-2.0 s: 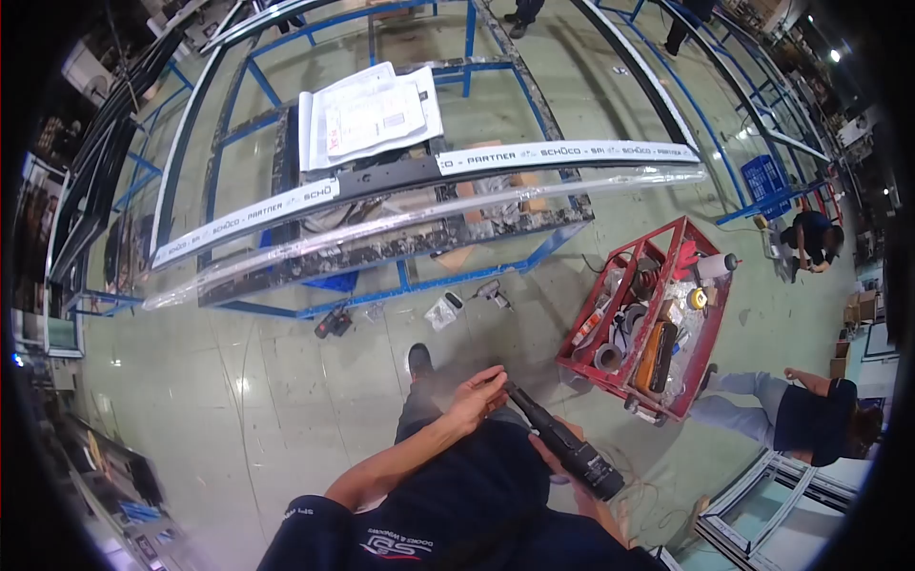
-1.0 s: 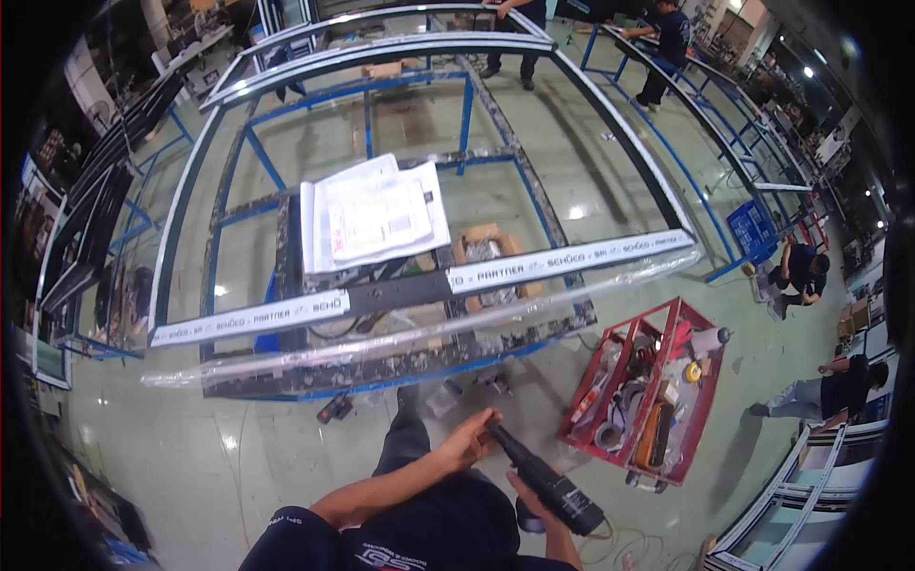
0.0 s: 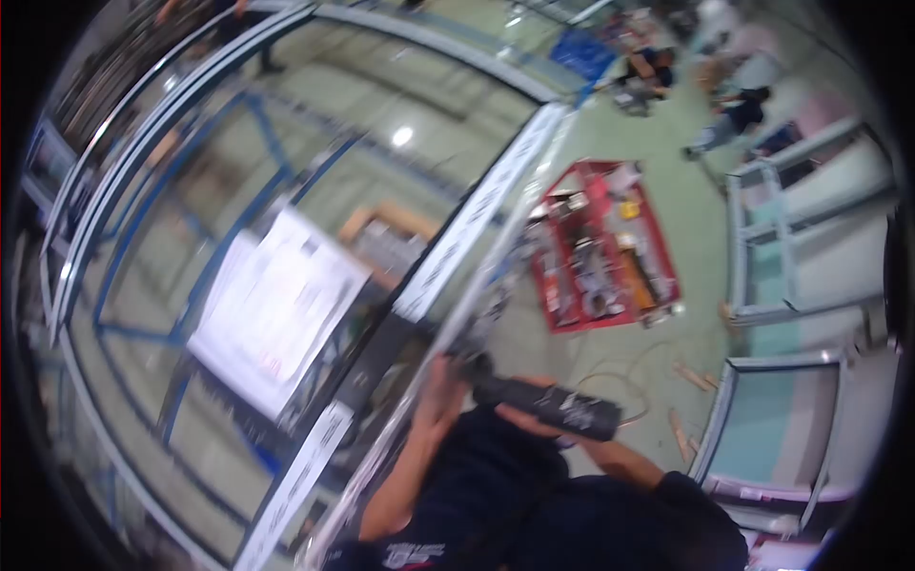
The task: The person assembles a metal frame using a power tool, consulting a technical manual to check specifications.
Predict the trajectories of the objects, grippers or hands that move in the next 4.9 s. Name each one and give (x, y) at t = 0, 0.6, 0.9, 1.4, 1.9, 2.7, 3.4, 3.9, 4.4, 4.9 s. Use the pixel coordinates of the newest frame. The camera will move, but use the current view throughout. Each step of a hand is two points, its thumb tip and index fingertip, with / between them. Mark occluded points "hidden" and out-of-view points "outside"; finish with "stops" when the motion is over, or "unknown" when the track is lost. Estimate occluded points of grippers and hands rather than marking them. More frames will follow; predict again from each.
black and blue pneumatic rivet gun: (550, 405) (478, 358) (460, 338) (452, 334) (438, 326) (405, 328) (431, 322) (438, 320) (430, 322) (430, 323)
left hand: (438, 362)/(449, 354) (397, 353)/(407, 340) (397, 343)/(404, 330) (399, 340)/(411, 328) (395, 340)/(408, 330) (405, 362)/(443, 353) (444, 372)/(465, 355) (459, 372)/(477, 343) (453, 371)/(469, 338) (452, 371)/(465, 350)
right hand: (504, 411)/(506, 397) (433, 374)/(436, 357) (423, 358)/(427, 343) (426, 353)/(425, 341) (421, 352)/(422, 339) (406, 349)/(413, 342) (422, 354)/(426, 346) stops

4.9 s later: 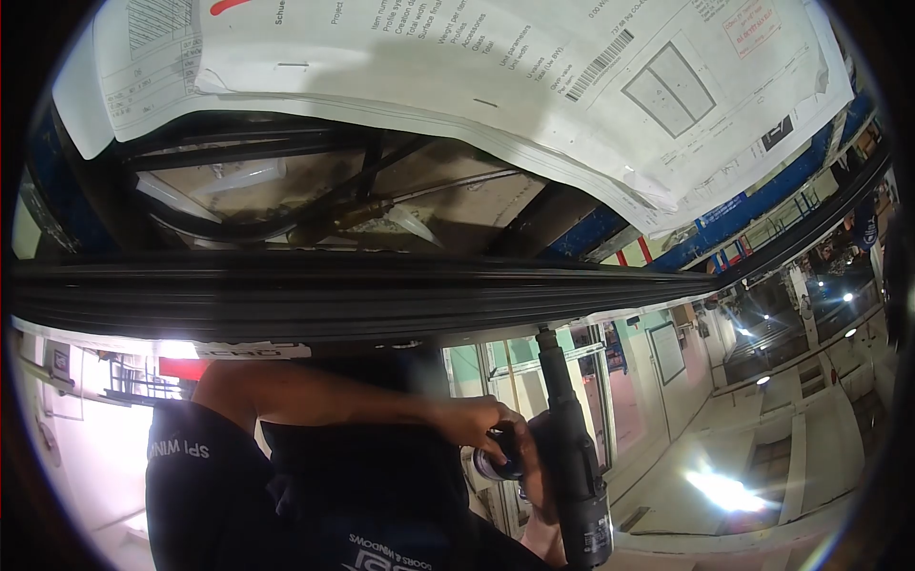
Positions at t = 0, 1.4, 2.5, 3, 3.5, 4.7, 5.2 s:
black and blue pneumatic rivet gun: (569, 457) (568, 457) (568, 457) (567, 457) (566, 457) (534, 495) (466, 465)
left hand: (503, 462)/(523, 435) (502, 460)/(526, 438) (501, 460)/(523, 437) (500, 457)/(528, 435) (498, 455)/(519, 435) (534, 370)/(565, 346) (564, 358)/(559, 343)
right hand: (519, 428)/(529, 428) (518, 427)/(530, 429) (517, 429)/(532, 427) (517, 429)/(533, 429) (520, 423)/(536, 424) (495, 473)/(511, 464) (439, 450)/(450, 442)

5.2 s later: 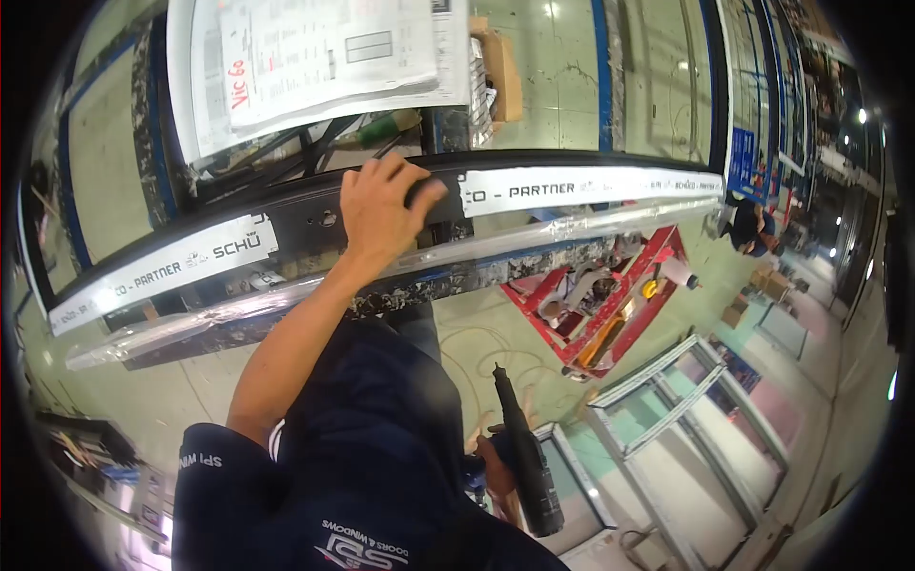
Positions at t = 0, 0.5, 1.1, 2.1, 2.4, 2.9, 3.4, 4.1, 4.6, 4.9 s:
black and blue pneumatic rivet gun: (522, 457) (480, 472) (422, 462) (590, 400) (591, 417) (593, 395) (600, 349) (622, 303) (629, 307) (637, 299)
thin yellowish air hose with metal coupling: (493, 364) (573, 410) (565, 445) (548, 516) (544, 518) (578, 489) (619, 442) (616, 417) (613, 420) (608, 439)
left hand: (441, 190)/(423, 178) (432, 192)/(424, 173) (436, 196)/(418, 177) (548, 451)/(540, 442) (557, 466)/(547, 464) (591, 449)/(583, 447) (619, 401)/(610, 396) (643, 338)/(640, 325) (652, 338)/(657, 332) (568, 388)/(568, 376)
right hand: (477, 440)/(490, 429) (483, 463)/(489, 456) (440, 466)/(452, 457) (535, 513)/(537, 501) (545, 513)/(546, 500) (577, 474)/(582, 469) (580, 459)/(577, 459) (577, 464)/(576, 461) (587, 450)/(593, 441) (589, 444)/(597, 436)

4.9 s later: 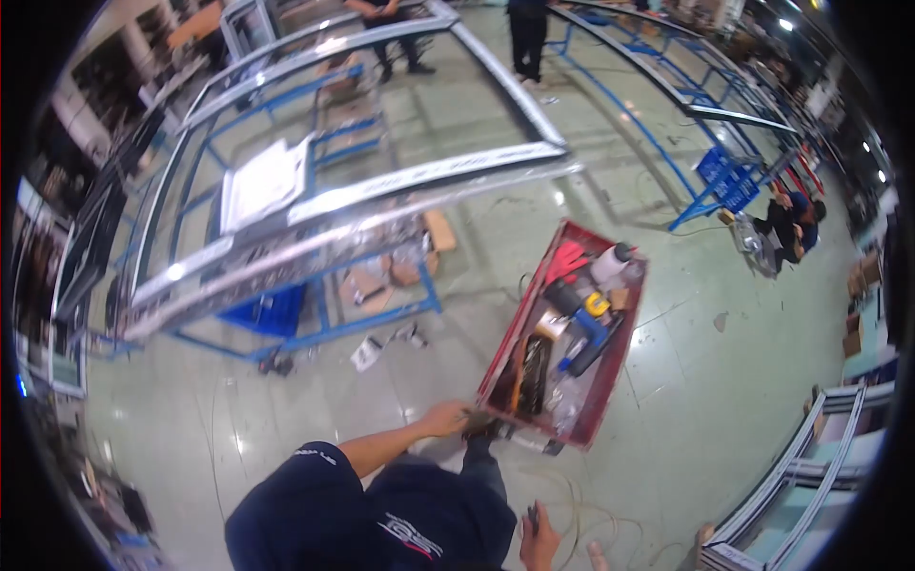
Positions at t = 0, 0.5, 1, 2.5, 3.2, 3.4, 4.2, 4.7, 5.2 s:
thin yellowish air hose with metal coupling: (589, 521) (445, 541) (435, 492) (479, 498) stops
left hand: (469, 424)/(470, 412) (343, 491)/(357, 498) (310, 455)/(323, 458) (203, 442)/(201, 418) (223, 435)/(226, 424) (229, 440)/(230, 426) (237, 443)/(238, 433) (236, 441)/(238, 432) (232, 437)/(231, 427)
right hand: (525, 518)/(538, 503) (379, 504)/(386, 494) (384, 458)/(390, 443) (277, 457)/(274, 429) (255, 449)/(244, 412) (259, 456)/(250, 418) (263, 466)/(258, 425) stops

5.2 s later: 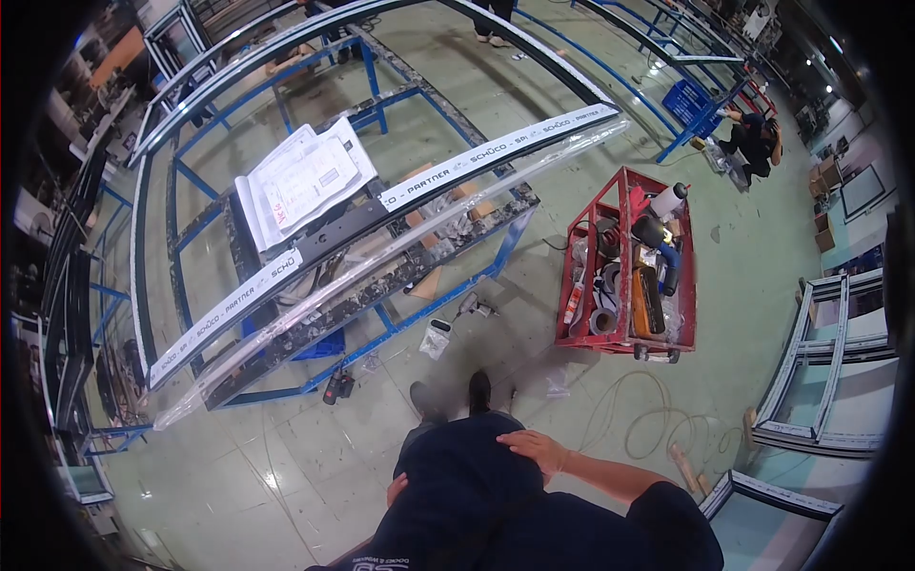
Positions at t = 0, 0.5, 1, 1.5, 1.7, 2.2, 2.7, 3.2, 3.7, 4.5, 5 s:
stapled paper manual marked Vic 60: (309, 181) (309, 181) (309, 181) (309, 181) (309, 181) (309, 181) (309, 181) (313, 181) (312, 151) (358, 293) (372, 291)
left hand: (409, 490)/(403, 480) (387, 495)/(382, 475) (398, 501)/(392, 482) (392, 516)/(386, 499) (376, 487)/(374, 468) (522, 545)/(548, 531) (522, 363)/(557, 330) (321, 209)/(318, 195) (289, 170)/(292, 156) (364, 314)/(348, 308) (389, 343)/(383, 334)
right hand: (528, 491)/(510, 447) (540, 476)/(538, 450) (535, 479)/(531, 469) (542, 486)/(541, 476) (541, 468)/(539, 460) (539, 399)/(542, 400) (548, 348)/(549, 343) (476, 357)/(476, 360) (421, 298)/(416, 301) (389, 367)/(391, 326) (376, 350)/(404, 309)

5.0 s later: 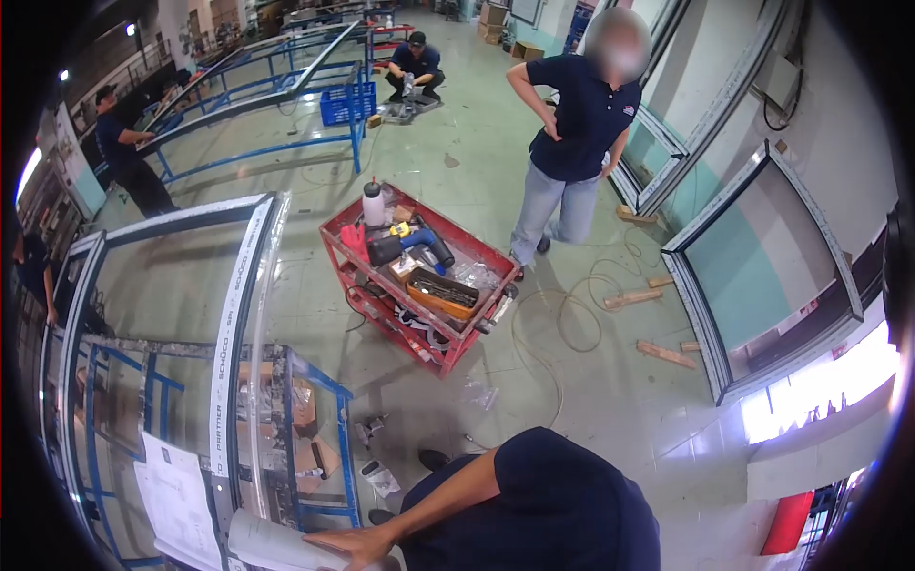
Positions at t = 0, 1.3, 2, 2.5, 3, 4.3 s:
stapled paper manual marked Vic 60: (279, 547) (303, 521) outside outside (329, 558) (338, 551)
left hand: (326, 566)/(321, 559) (334, 562)/(333, 536) outside outside/(339, 552) (355, 548)/(353, 533) (360, 548)/(355, 532)
right hand: outside/(306, 533) (375, 565)/(318, 513) outside/(343, 560) (385, 564)/(344, 548) (383, 542)/(353, 530) (395, 540)/(367, 529)

